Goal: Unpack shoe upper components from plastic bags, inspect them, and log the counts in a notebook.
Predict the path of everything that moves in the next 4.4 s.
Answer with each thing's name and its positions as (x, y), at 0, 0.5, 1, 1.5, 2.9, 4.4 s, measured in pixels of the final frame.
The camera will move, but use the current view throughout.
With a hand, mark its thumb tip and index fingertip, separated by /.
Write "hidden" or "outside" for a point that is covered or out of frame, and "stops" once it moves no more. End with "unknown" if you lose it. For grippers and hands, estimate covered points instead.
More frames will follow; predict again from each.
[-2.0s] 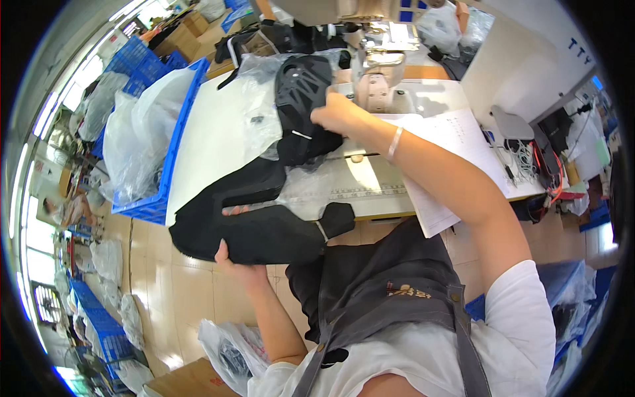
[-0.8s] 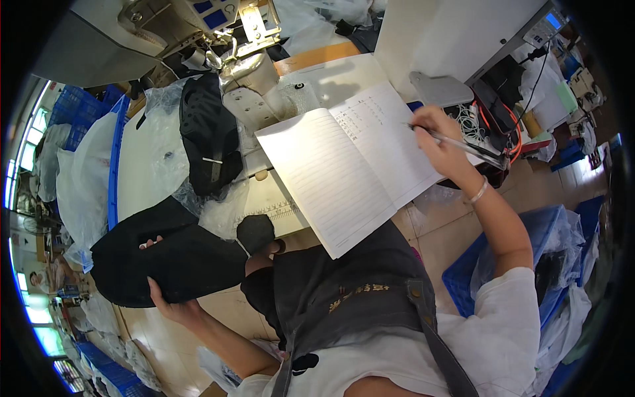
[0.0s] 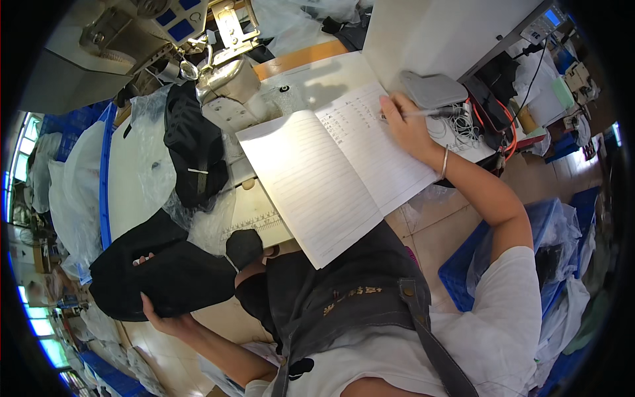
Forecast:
clear pen with black cap: (422, 113) (425, 109) (423, 109) (419, 108) (386, 124) (390, 112)
right hand: (379, 105)/(383, 114) (379, 105)/(389, 120) (382, 102)/(394, 119) (381, 103)/(393, 118) (341, 125)/(359, 136) (351, 114)/(365, 130)

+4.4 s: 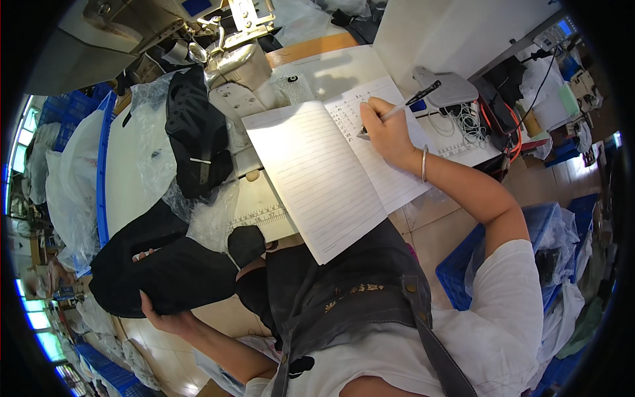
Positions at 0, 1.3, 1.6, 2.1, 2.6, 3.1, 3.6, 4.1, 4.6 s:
bundle of black shoe uppers: (169, 270) (138, 269) (147, 268) (149, 256) (144, 263) (146, 262) (147, 253) (140, 245) (133, 246)
clear pen with black cap: (399, 108) (403, 114) (409, 123) (310, 257) (237, 258) (235, 262) (245, 256) (238, 236) (217, 250)
left hand: (140, 293)/(137, 259) (143, 289)/(131, 237) (148, 270)/(136, 237) (171, 256)/(153, 236) (169, 262)/(154, 237) (173, 263)/(156, 241) (173, 263)/(158, 243) (163, 268)/(151, 242) (154, 266)/(142, 241)
right hand: (361, 108)/(375, 125) (370, 98)/(372, 108) (367, 99)/(362, 93) (272, 244)/(230, 201) (226, 278)/(173, 229) (225, 252)/(178, 261) (197, 235)/(184, 219) (189, 230)/(187, 217) (192, 258)/(171, 234)

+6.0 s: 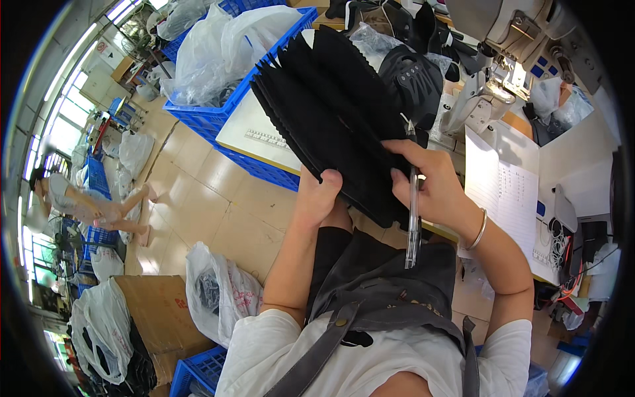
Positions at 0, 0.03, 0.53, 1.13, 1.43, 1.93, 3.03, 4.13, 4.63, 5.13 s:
bundle of black shoe uppers: (337, 124) (337, 124) (336, 122) (334, 119) (337, 121) (351, 121) (391, 119) (386, 130) stops
clear pen with black cap: (413, 197) (413, 196) (411, 196) (396, 204) (408, 190) (415, 184) (538, 217) (546, 228) (543, 224) (541, 219)
left hand: (329, 174)/(337, 134) (327, 174)/(337, 133) (297, 165)/(336, 131) (346, 155)/(343, 129) (339, 165)/(337, 126) (345, 167)/(347, 126) (390, 164)/(385, 133) (379, 161)/(369, 125) stops
right hand: (398, 176)/(385, 148) (398, 176)/(385, 148) (389, 178)/(382, 148) (376, 195)/(375, 143) (399, 165)/(397, 118) (408, 162)/(413, 114) (533, 192)/(524, 198) (534, 191)/(530, 207) (528, 193)/(527, 211) (525, 193)/(527, 211)

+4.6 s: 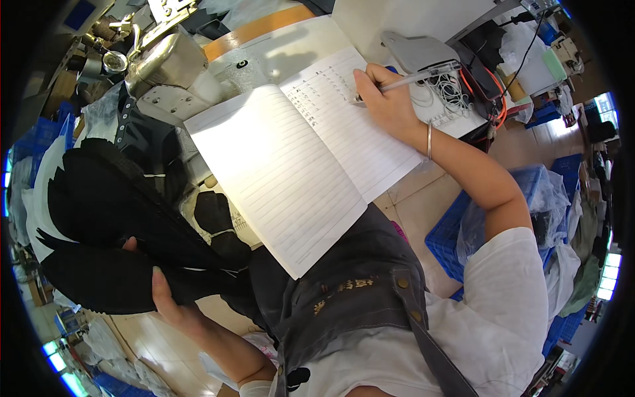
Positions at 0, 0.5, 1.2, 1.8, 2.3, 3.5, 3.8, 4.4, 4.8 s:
bundle of black shoe uppers: (137, 230) (135, 231) (133, 230) (130, 236) (134, 277) (110, 389) outside (123, 280) (124, 277)
bundle of black shoe uppers: (149, 139) (149, 139) (149, 139) (149, 139) (149, 139) (149, 139) (163, 126) (179, 108) (97, 126)
clear pen with black cap: (409, 80) (402, 79) (389, 85) (375, 82) (438, 130) (196, 160) (217, 174) stops
left hand: (153, 273)/(127, 241) (155, 275)/(127, 241) (160, 266)/(130, 238) (162, 269)/(130, 243) (154, 282)/(135, 260) unknown
right hand: (353, 77)/(371, 95) (350, 80)/(371, 94) (328, 86)/(349, 103) (325, 91)/(348, 103) (370, 98)/(385, 91) (187, 215)/(172, 191) (128, 121)/(150, 66) (154, 88)/(165, 72) (80, 104)/(61, 83)

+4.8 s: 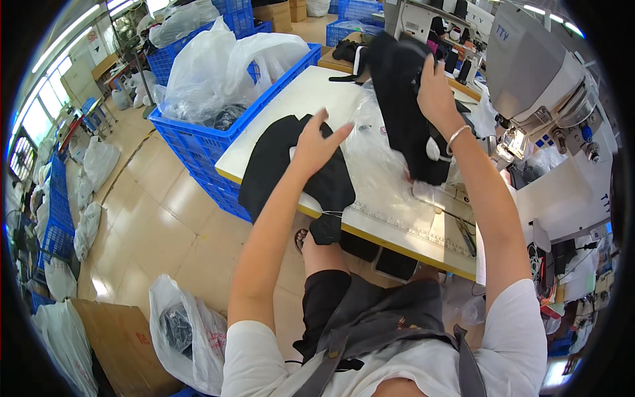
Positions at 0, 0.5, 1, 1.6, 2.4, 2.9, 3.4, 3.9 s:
bundle of black shoe uppers: (300, 174) (300, 174) (300, 183) (287, 208) (478, 206) (344, 301) (379, 262) (398, 243)
bundle of black shoe uppers: (409, 104) (293, 127) (293, 176) (265, 181) (478, 181) (323, 280) (368, 249) (379, 234)
clear plastic bag: (382, 164) (382, 164) (382, 164) (382, 164) (319, 208) (352, 167) (372, 140) (396, 147)
left hand: (345, 130)/(321, 113) (264, 79)/(265, 71) (260, 161)/(246, 170) (210, 244)/(217, 214) (340, 145)/(331, 145) (328, 151)/(319, 140) (342, 159)/(333, 148) (337, 182)/(349, 172)
right hand: (422, 84)/(431, 61) (327, 85)/(339, 36) (310, 168)/(338, 143) (323, 211)/(299, 160) (526, 269)/(533, 203) (346, 303)/(322, 260) (393, 251)/(379, 214) (421, 228)/(401, 206)

